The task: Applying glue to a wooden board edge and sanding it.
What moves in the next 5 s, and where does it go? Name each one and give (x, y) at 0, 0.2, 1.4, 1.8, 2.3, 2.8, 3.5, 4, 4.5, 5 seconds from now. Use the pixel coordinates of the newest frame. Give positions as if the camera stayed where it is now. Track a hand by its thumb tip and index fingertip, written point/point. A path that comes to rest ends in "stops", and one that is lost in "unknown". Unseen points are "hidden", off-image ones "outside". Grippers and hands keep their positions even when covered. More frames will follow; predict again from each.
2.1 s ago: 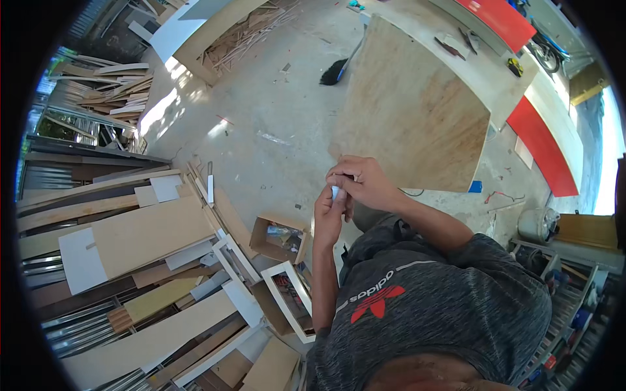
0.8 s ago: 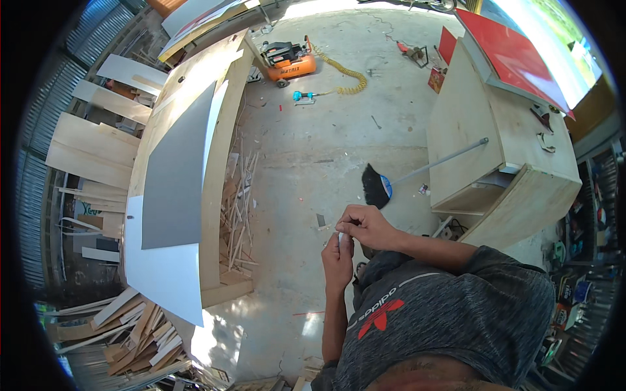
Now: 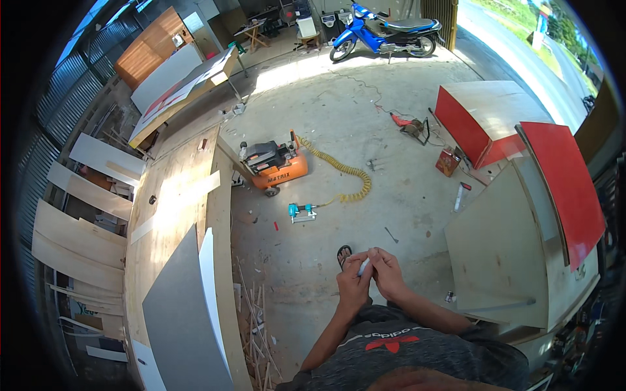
small white glue bottle: (364, 266) (351, 189) (320, 55) (303, 38) (284, 35) (264, 44) (265, 29) (272, 22) (264, 25) (260, 32)
left hand: (369, 262)/(366, 253) (358, 187)/(354, 182) (324, 56)/(325, 56) (306, 38)/(306, 41) (285, 34)/(286, 36) (266, 43)/(266, 43) (266, 28)/(266, 28) (271, 23)/(273, 22) (271, 34)/(275, 36) (282, 45)/(283, 47)
right hand: (369, 249)/(355, 257) (357, 173)/(348, 184) (322, 48)/(320, 50) (305, 31)/(302, 35) (285, 28)/(285, 30) (275, 38)/(273, 38) (268, 30)/(266, 31) (271, 23)/(271, 23) (263, 24)/(263, 25) (259, 30)/(259, 32)

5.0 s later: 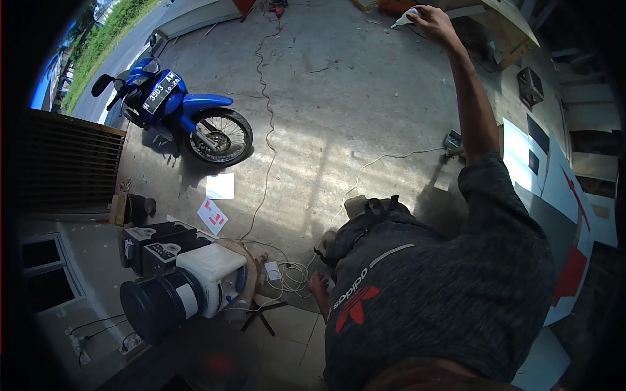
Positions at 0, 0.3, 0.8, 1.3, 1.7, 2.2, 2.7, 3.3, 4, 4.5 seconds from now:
small white glue bottle: (405, 19) (403, 3) (376, 47) (311, 6) outside outside outside outside stops
left hand: (318, 266)/(317, 266) (308, 251)/(308, 254) (241, 167)/(244, 169) (250, 99)/(254, 104) (244, 91)/(245, 97) (208, 13)/(210, 16) outside outside stops
right hand: (410, 13)/(410, 14) (403, 0)/outside (376, 50)/(377, 47) (310, 7)/(311, 9) outside outside outside outside outside outside

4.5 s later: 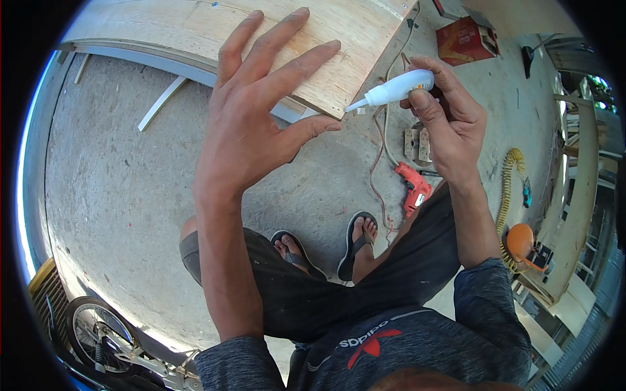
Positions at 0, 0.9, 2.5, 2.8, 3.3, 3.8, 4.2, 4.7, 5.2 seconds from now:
small white glue bottle: (398, 88) (403, 94) (463, 69) (470, 65) (476, 71) (494, 127) (569, 193) hidden (613, 152)
left hand: (334, 128)/(340, 52) (334, 127)/(333, 43) (320, 134)/(334, 43) (318, 134)/(335, 43) (319, 136)/(335, 43) (320, 132)/(332, 42) (322, 133)/(335, 43) (339, 124)/(332, 44) (340, 97)/(323, 64)
right hand: (409, 95)/(407, 63) (411, 91)/(409, 61) (425, 69)/(425, 36) (429, 64)/(428, 34) (427, 66)/(426, 36) (409, 78)/(403, 49) (405, 81)/(398, 52) (434, 59)/(426, 36) (440, 58)/(433, 40)

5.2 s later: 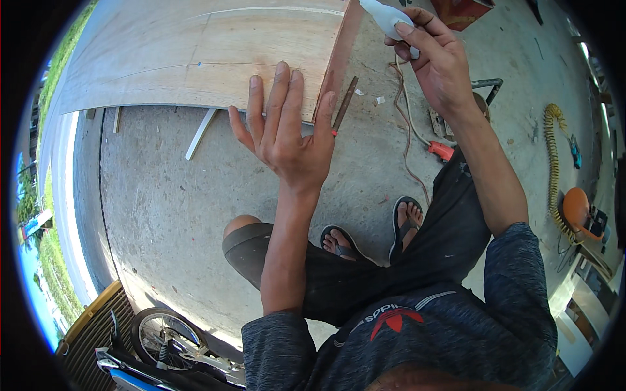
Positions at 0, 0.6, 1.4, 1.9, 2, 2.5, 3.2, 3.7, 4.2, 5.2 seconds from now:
small white glue bottle: (388, 19) (400, 21) (367, 99) (364, 119) (363, 124) (359, 149) stops
small translucent glue cap: (415, 53) hidden hidden hidden hidden hidden (395, 146) stops
left hand: (329, 98)/(302, 77) (331, 88)/(311, 73) (334, 82)/(311, 56) (341, 91)/(316, 63) (344, 92)/(320, 65) (335, 88)/(312, 61) unknown
right hand: (407, 31)/(396, 16) (388, 37)/(379, 18) (363, 107)/(363, 98) (360, 147)/(361, 139) (362, 150)/(362, 137) (369, 111)/(377, 89) unknown

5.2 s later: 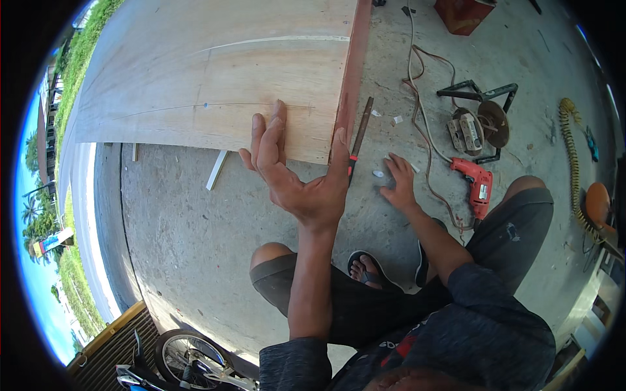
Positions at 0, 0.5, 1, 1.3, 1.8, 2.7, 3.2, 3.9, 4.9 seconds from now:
left hand: (339, 134)/(275, 117) (340, 130)/(283, 116) (342, 124)/(294, 112) (339, 122)/(290, 110) (348, 117)/(304, 102) (339, 136)/(271, 109) (338, 130)/(301, 105) (331, 127)/(307, 105) (342, 128)/(316, 109)
right hand: (382, 188)/(385, 160) (381, 185)/(386, 156) (340, 106)/(355, 63) (337, 112)/(351, 70) (344, 107)/(357, 72) (340, 106)/(352, 75) (341, 109)/(352, 73) (339, 108)/(351, 71) (344, 85)/(351, 61)

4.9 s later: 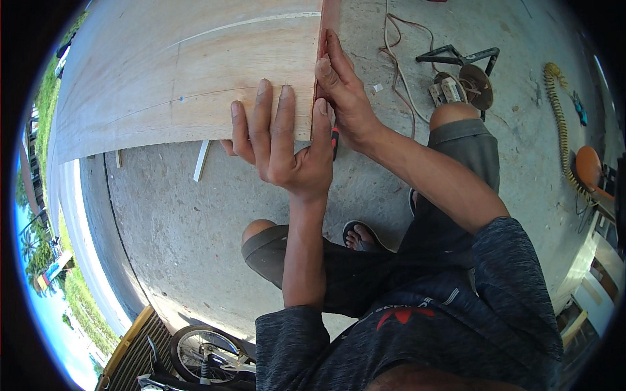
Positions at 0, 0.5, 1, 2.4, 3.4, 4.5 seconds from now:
left hand: (321, 106)/(293, 90) (319, 101)/(295, 87) (319, 102)/(295, 86) (315, 115)/(248, 93) (314, 109)/(283, 91) (319, 102)/(293, 85)
right hand: (319, 63)/(324, 37) (319, 57)/(324, 37) (320, 65)/(322, 35) (314, 96)/(325, 45) (312, 86)/(327, 37) (320, 75)/(325, 35)

